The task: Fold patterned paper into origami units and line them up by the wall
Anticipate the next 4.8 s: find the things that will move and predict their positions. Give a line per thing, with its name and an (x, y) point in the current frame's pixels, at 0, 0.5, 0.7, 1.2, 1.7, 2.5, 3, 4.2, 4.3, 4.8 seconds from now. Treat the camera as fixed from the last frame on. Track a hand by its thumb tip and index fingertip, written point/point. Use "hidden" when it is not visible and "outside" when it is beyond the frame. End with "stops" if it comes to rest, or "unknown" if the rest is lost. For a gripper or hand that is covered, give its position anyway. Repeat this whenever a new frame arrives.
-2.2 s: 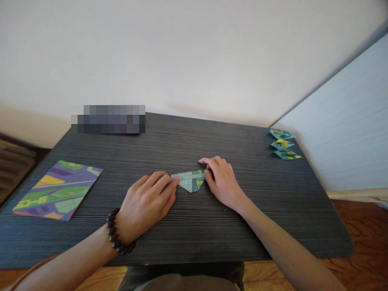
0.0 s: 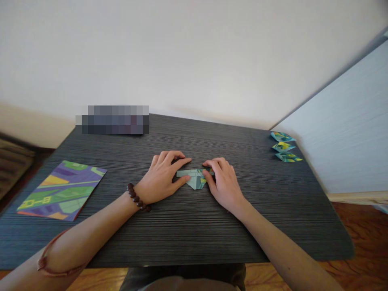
teal patterned folded origami paper: (195, 178) (194, 174) (194, 175) (195, 175) (193, 175) (196, 165) stops
left hand: (187, 175)/(192, 160) (187, 173)/(195, 166) (187, 173)/(194, 163) (190, 173)/(196, 163) (190, 171)/(191, 167) (183, 173)/(192, 170) (184, 176)/(193, 172) (186, 173)/(194, 172) (186, 172)/(194, 172) (188, 168)/(188, 170)

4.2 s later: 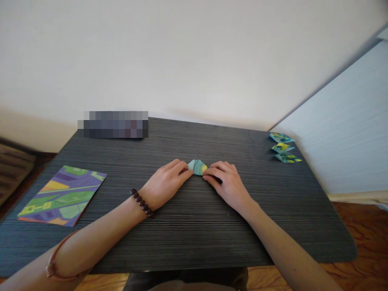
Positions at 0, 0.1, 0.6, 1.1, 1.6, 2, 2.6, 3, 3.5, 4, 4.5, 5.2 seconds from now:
left hand: (185, 176)/(193, 175) (185, 175)/(194, 174) (188, 171)/(187, 172) (186, 172)/(183, 172) (186, 173)/(186, 169) (184, 171)/(182, 167) (184, 171)/(181, 167) (189, 175)/(188, 170) (190, 177)/(190, 172) (194, 183)/(199, 175) (190, 176)/(196, 170) (188, 173)/(193, 173)
right hand: (206, 176)/(203, 174) (205, 175)/(204, 175) (207, 171)/(204, 173) (206, 174)/(207, 174) (204, 173)/(202, 170) (204, 174)/(203, 169) (213, 170)/(207, 164) (199, 172)/(203, 162) (208, 171)/(207, 161) (212, 171)/(208, 164) (208, 174)/(203, 170) (204, 176)/(201, 174)

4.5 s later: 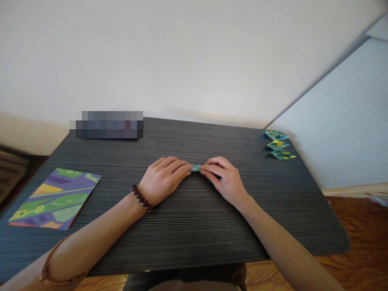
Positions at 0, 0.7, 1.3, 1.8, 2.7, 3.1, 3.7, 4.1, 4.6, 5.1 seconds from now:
teal patterned folded origami paper: (196, 168) (192, 174) (192, 176) (194, 173) (193, 175) (195, 172) (192, 178) (190, 174) (192, 170) (193, 170)
left hand: (186, 175)/(192, 169) (185, 172)/(189, 172) (186, 173)/(188, 174) (178, 170)/(181, 169) (177, 172)/(188, 172) (170, 166)/(179, 166) (182, 174)/(191, 174) (177, 170)/(184, 167) (180, 178)/(190, 172) (188, 177)/(194, 171)
right hand: (205, 173)/(199, 169) (200, 175)/(198, 173) (199, 177)/(197, 176) (206, 172)/(203, 173) (204, 175)/(202, 174) (209, 171)/(207, 172) (201, 178)/(200, 175) (212, 172)/(203, 167) (206, 175)/(200, 175) (207, 175)/(201, 174)

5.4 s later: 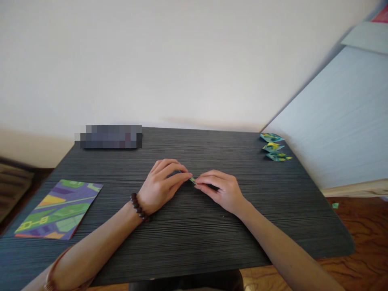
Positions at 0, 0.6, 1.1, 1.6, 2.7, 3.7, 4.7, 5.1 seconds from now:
teal patterned folded origami paper: (192, 180) (186, 179) (185, 177) (185, 180) (190, 178) (181, 180) (185, 182) (186, 183)
left hand: (184, 179)/(192, 176) (187, 187)/(192, 168) (188, 187)/(188, 166) (187, 187)/(184, 176) (186, 184)/(189, 180) (186, 183)/(186, 181) (185, 184)/(188, 182) (187, 186)/(191, 184)
right hand: (199, 188)/(194, 184) (205, 188)/(197, 187) (200, 186)/(197, 177) (202, 184)/(200, 185) (198, 183)/(195, 180) (202, 181)/(197, 175) (200, 180)/(194, 180) (198, 183)/(195, 182)

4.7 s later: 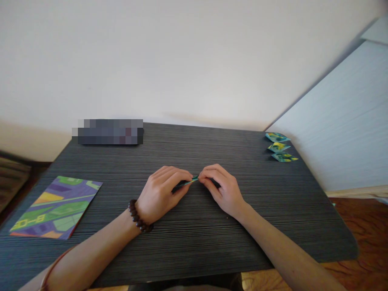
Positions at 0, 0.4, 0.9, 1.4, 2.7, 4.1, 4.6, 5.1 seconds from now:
teal patterned folded origami paper: (189, 182) (190, 183) (188, 184) (183, 185) (182, 185) (196, 174) stops
left hand: (189, 184)/(193, 182) (191, 186)/(196, 184) (191, 186)/(194, 185) (194, 188)/(194, 183) (194, 186)/(194, 187) (183, 177)/(180, 170) (182, 176)/(183, 169) (181, 176)/(181, 172)
right hand: (204, 180)/(199, 180) (203, 183)/(200, 182) (203, 185)/(200, 183) (202, 188)/(199, 186) (200, 186)/(200, 191) (202, 184)/(198, 178) stops

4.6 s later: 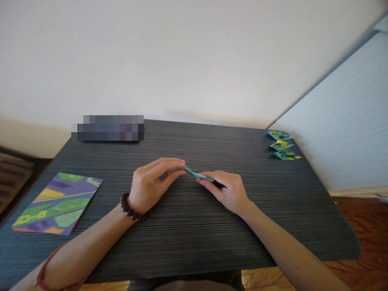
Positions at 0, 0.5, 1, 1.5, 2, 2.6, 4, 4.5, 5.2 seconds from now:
left hand: (182, 174)/(184, 167) (181, 173)/(181, 170) (182, 174)/(184, 171) (182, 170)/(179, 164) (182, 170)/(181, 166) (172, 174)/(184, 171) (178, 170)/(179, 168) (179, 171)/(180, 168) (186, 172)/(187, 170)
right hand: (203, 183)/(197, 178) (203, 182)/(197, 176) (210, 176)/(201, 173) (200, 186)/(197, 180) (201, 182)/(201, 161) (204, 181)/(203, 159) (216, 170)/(213, 168) (215, 168)/(213, 169) (208, 172)/(206, 174)

